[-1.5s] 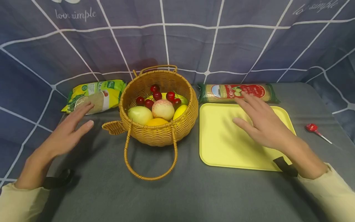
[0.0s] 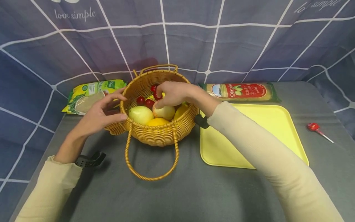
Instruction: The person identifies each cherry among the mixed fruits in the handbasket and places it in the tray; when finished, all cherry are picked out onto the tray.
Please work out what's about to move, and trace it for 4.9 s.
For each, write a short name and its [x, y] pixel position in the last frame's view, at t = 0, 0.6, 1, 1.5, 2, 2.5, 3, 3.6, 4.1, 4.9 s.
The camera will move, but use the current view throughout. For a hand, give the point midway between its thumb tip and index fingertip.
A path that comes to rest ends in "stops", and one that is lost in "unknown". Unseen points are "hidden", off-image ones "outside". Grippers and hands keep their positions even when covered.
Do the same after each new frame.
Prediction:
red cherry: hidden hidden hidden [160, 98] [156, 97] [177, 88] [232, 112] [242, 130] [242, 131] [238, 133]
right hand: [156, 104] [156, 108] [153, 104] [159, 101] [148, 97] [170, 90] [226, 112] [239, 133] [238, 134] [196, 105]

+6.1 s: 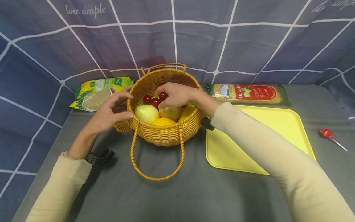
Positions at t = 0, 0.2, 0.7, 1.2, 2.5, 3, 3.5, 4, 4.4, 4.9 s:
red cherry: [163, 96] [163, 96] [161, 96] [160, 92] [185, 98] [247, 125] [267, 141] [266, 143] [274, 146] [286, 150]
right hand: [155, 102] [155, 104] [153, 103] [154, 97] [181, 101] [246, 128] [267, 143] [266, 145] [265, 137] [219, 112]

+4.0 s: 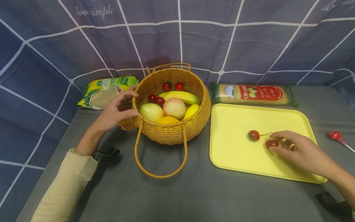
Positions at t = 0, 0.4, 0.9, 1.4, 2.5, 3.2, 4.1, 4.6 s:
red cherry: [272, 144] [280, 147] [291, 151] stops
right hand: [271, 146] [270, 138] [224, 111] [161, 97] [151, 90] [149, 99] [151, 106] [151, 102]

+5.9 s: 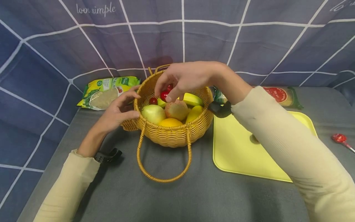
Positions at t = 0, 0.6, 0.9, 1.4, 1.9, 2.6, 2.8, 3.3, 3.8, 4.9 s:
red cherry: [166, 95] [219, 109] [247, 120] [274, 131] [272, 135] stops
red cherry: [182, 87] [182, 87] [182, 87] [182, 87] [182, 87] [182, 87] [182, 87] hidden hidden [171, 95]
right hand: [160, 100] [215, 114] [245, 122] [270, 133] [271, 136] [212, 96] [176, 89] [168, 92] stops

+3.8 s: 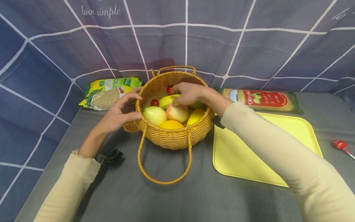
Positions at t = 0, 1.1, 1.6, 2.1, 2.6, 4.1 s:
red cherry: hidden [173, 97] [170, 95] [171, 91] [193, 101] [268, 159]
right hand: [170, 98] [169, 96] [164, 94] [166, 91] [191, 102] [270, 160]

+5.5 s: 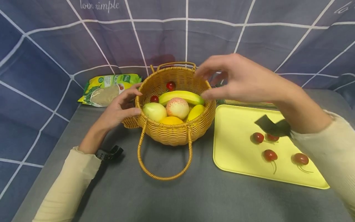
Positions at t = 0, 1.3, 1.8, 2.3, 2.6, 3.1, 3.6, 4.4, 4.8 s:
red cherry: [171, 86] hidden hidden [165, 90] [163, 87] [173, 82] [229, 108] [226, 147] [227, 150]

